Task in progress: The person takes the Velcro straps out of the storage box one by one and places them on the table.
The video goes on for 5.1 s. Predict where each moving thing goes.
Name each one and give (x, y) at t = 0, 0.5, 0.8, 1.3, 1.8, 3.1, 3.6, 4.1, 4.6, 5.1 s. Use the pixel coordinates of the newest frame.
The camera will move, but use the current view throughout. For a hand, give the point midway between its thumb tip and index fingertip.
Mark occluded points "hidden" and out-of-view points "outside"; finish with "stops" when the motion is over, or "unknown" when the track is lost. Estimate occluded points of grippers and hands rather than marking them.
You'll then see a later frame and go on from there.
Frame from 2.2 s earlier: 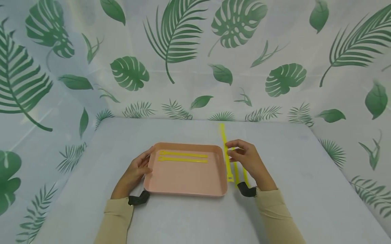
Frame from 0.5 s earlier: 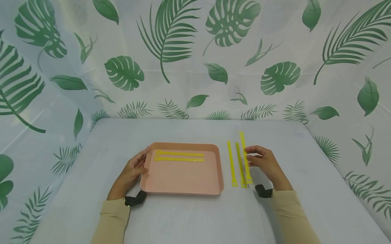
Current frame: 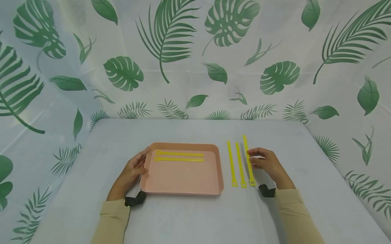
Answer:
right hand: (254, 157) (255, 160) (255, 160) (255, 158) (249, 153) (224, 144) (214, 145) (203, 148) (197, 150) (192, 153)

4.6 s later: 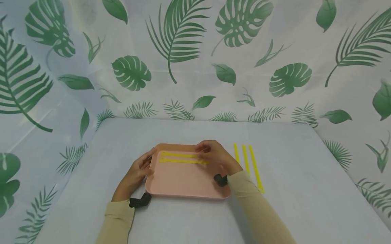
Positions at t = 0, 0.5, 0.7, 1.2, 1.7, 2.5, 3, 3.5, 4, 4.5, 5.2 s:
yellow Velcro strap: (184, 161) (184, 161) (184, 161) (184, 161) (185, 162) (185, 159) (191, 160) (194, 156) (192, 150) (197, 146) (207, 147)
right hand: (204, 152) (198, 155) (196, 155) (195, 159) (195, 162) (198, 159) (200, 154) (199, 150) (200, 149) (204, 145) (214, 143)

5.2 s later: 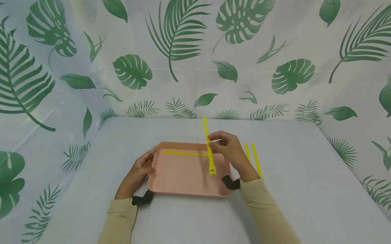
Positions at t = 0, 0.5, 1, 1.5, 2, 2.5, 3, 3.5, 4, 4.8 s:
yellow Velcro strap: (208, 145) (221, 145) (240, 146) (251, 147) (259, 147) (267, 149) (274, 152) (279, 154) (279, 158) (278, 162)
right hand: (215, 142) (226, 142) (237, 144) (243, 145) (249, 147) (257, 149) (264, 150) (268, 152) (271, 156) (273, 161)

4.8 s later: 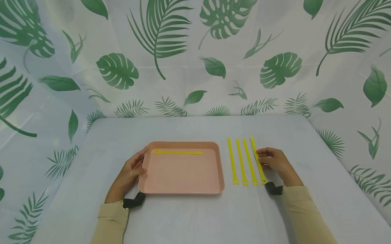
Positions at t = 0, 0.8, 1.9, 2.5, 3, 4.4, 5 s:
yellow Velcro strap: (257, 160) (245, 163) stops
right hand: (264, 156) (262, 151) (243, 144) (233, 144) (225, 144) (205, 143) (198, 145)

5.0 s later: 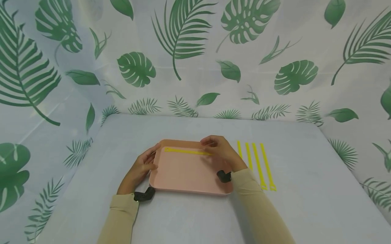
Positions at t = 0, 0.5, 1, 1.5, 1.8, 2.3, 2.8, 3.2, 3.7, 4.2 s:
yellow Velcro strap: (188, 152) (188, 152) (188, 151) (189, 153) (189, 154) (190, 155) (191, 149) (192, 149) (198, 153) (201, 149)
right hand: (209, 145) (203, 147) (203, 150) (202, 153) (203, 154) (203, 153) (203, 148) (204, 146) (205, 144) (207, 142)

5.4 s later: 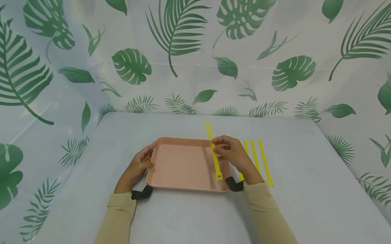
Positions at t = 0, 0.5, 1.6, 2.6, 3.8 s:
yellow Velcro strap: (214, 151) (224, 152) (243, 155) (263, 158) (273, 160)
right hand: (219, 146) (229, 147) (249, 150) (267, 152) (279, 157)

